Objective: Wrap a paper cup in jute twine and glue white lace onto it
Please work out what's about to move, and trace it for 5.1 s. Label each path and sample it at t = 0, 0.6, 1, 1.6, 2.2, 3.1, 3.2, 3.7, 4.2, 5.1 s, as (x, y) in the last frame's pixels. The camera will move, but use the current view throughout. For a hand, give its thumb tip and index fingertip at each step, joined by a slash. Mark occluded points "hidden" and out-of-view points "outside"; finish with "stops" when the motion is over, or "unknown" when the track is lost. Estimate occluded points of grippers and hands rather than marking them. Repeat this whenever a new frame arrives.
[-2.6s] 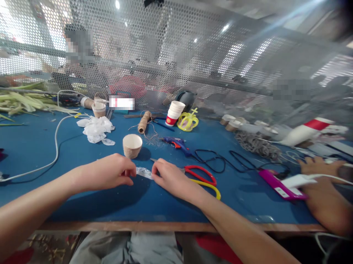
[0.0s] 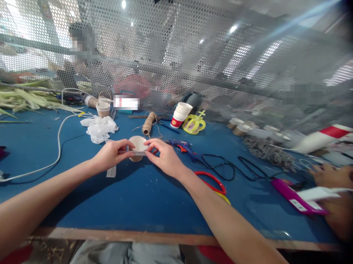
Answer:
twine-wrapped paper cup: (137, 148) (137, 148) (138, 148) (140, 172) (142, 178) (149, 192) stops
white lace strip: (136, 153) (137, 152) (137, 154) (138, 165) (139, 167) (145, 174) (146, 176) (144, 179) (146, 176) (143, 173)
left hand: (133, 153)/(133, 151) (132, 151)/(132, 151) (132, 151)/(131, 150) (134, 169)/(128, 166) (136, 173)/(129, 168) (143, 175)/(142, 172) (142, 177)/(140, 176) (143, 180)/(138, 180) (139, 181)/(132, 177) (135, 176)/(127, 173)
right hand: (147, 153)/(148, 155) (146, 151)/(145, 147) (146, 153)/(143, 146) (152, 164)/(145, 154) (146, 172)/(143, 161) (154, 175)/(158, 177) (154, 175)/(160, 177) (144, 173)/(146, 174) (170, 154)/(153, 155) (159, 168)/(147, 163)

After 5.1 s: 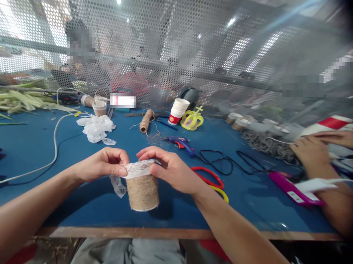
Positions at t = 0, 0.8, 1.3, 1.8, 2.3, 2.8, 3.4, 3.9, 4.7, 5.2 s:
twine-wrapped paper cup: (142, 188) (141, 177) (134, 170) (128, 154) (128, 155) (131, 161) (132, 158) (129, 155) stops
white lace strip: (137, 169) (137, 166) (144, 170) (139, 161) (130, 161) (135, 167) (137, 165) (133, 166) (131, 162) (134, 161)
blue hot glue gun: (181, 144) (181, 144) (181, 144) (181, 144) (181, 144) (181, 144) (181, 144) (180, 142) (179, 151) (178, 157)
left hand: (129, 172)/(123, 171) (133, 174)/(137, 159) (138, 160)/(139, 153) (128, 150)/(133, 144) (127, 140)/(137, 150) (133, 147)/(138, 154) (138, 158)/(137, 152) (138, 157)/(134, 148) (133, 151)/(128, 147) (134, 155)/(129, 148)
right hand: (152, 164)/(142, 160) (144, 162)/(147, 166) (144, 154)/(147, 160) (140, 156)/(135, 151) (147, 153)/(143, 145) (146, 154)/(141, 158) (173, 129)/(170, 140) (180, 140)/(181, 139) (168, 161)/(170, 166) (168, 164)/(170, 171)

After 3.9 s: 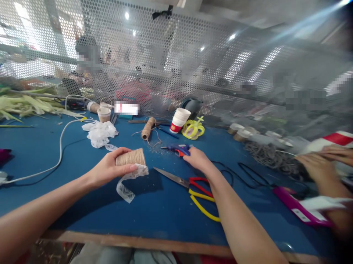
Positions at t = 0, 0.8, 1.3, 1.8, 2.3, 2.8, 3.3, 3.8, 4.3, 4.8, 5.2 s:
blue hot glue gun: (181, 150) (179, 160) (177, 165) (179, 165) (178, 164) (178, 162) (178, 162) (177, 162) (177, 158) (179, 161) (179, 161)
left hand: (140, 164)/(136, 155) (135, 158)/(130, 154) (135, 162)/(130, 154) (135, 162)/(130, 155) (135, 162)/(131, 154) (136, 164)/(131, 156) (136, 166)/(132, 156) (136, 166)/(132, 156) (135, 170)/(133, 157) stops
right hand: (181, 149)/(181, 148) (168, 170)/(170, 174) (168, 173)/(169, 179) (169, 173)/(173, 181) (169, 170)/(171, 177) (167, 170)/(172, 177) (168, 169)/(172, 176) (167, 169)/(172, 178) (168, 165)/(173, 175) (170, 167)/(180, 181) (168, 169)/(180, 181)

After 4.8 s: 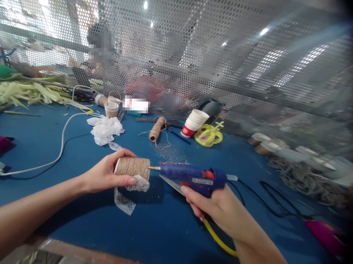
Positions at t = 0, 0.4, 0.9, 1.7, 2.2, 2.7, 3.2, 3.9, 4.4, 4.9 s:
left hand: (137, 181)/(135, 161) (137, 182)/(135, 163) (137, 184)/(136, 163) (137, 181)/(136, 162) (138, 183)/(136, 163) (138, 185)/(135, 162) (138, 187)/(135, 161) (136, 192)/(135, 160) (137, 186)/(135, 159) (135, 189)/(135, 159)
right hand: (181, 184)/(193, 203) (179, 185)/(192, 204) (176, 184)/(187, 203) (177, 185)/(189, 206) (177, 185)/(188, 204) (177, 185)/(188, 203) (180, 187)/(185, 196) (181, 184)/(198, 210) (180, 188)/(187, 198) (183, 185)/(192, 202)

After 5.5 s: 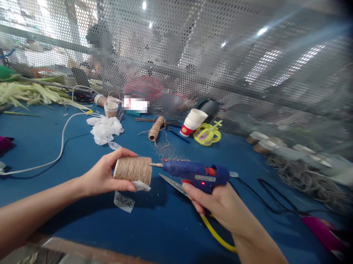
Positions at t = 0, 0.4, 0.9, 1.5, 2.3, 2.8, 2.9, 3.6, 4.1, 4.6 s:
twine-wrapped paper cup: (133, 171) (133, 171) (132, 167) (131, 166) (133, 171) (129, 160) (128, 157) (132, 161) (136, 169) (141, 166)
white lace strip: (141, 186) (140, 186) (139, 182) (139, 180) (141, 187) (136, 172) (134, 167) (134, 169) (139, 179) (143, 176)
blue hot glue gun: (196, 175) (197, 173) (191, 177) (190, 177) (191, 173) (200, 156) (196, 154) (186, 167) stops
left hand: (135, 188)/(135, 159) (135, 188)/(135, 158) (137, 179)/(135, 158) (135, 181)/(133, 156) (136, 190)/(135, 159) (134, 171)/(131, 150) (131, 162)/(129, 149) (134, 163)/(134, 154) (141, 176)/(139, 162) (143, 181)/(141, 158)
right hand: (181, 184)/(192, 200) (182, 180)/(194, 200) (176, 185)/(185, 200) (176, 185)/(185, 198) (175, 180)/(185, 198) (187, 163)/(188, 169) (187, 158)/(189, 164) (177, 163)/(176, 161) (150, 178)/(145, 174) (154, 170)/(151, 169)

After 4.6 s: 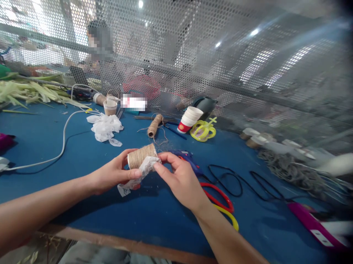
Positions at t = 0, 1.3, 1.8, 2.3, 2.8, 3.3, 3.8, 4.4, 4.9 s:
twine-wrapped paper cup: (142, 159) (136, 197) (136, 202) (137, 190) (142, 173) (141, 174) (141, 175) (144, 182) (139, 186)
white lace strip: (145, 168) (139, 183) (139, 188) (144, 176) (146, 170) (147, 172) (147, 172) (137, 184) (127, 187)
left hand: (145, 171)/(142, 152) (134, 169)/(126, 171) (134, 175)/(125, 175) (132, 154)/(129, 150) (146, 192)/(143, 159) (146, 194)/(142, 159) (146, 194)/(142, 160) (140, 208)/(150, 167) (124, 211)/(153, 170)
right hand: (156, 161)/(152, 162) (157, 195)/(155, 195) (156, 201)/(155, 201) (156, 188)/(155, 189) (150, 179)/(150, 174) (156, 167)/(156, 175) (156, 166)/(155, 172) (171, 154)/(159, 154) (155, 173)/(143, 167)

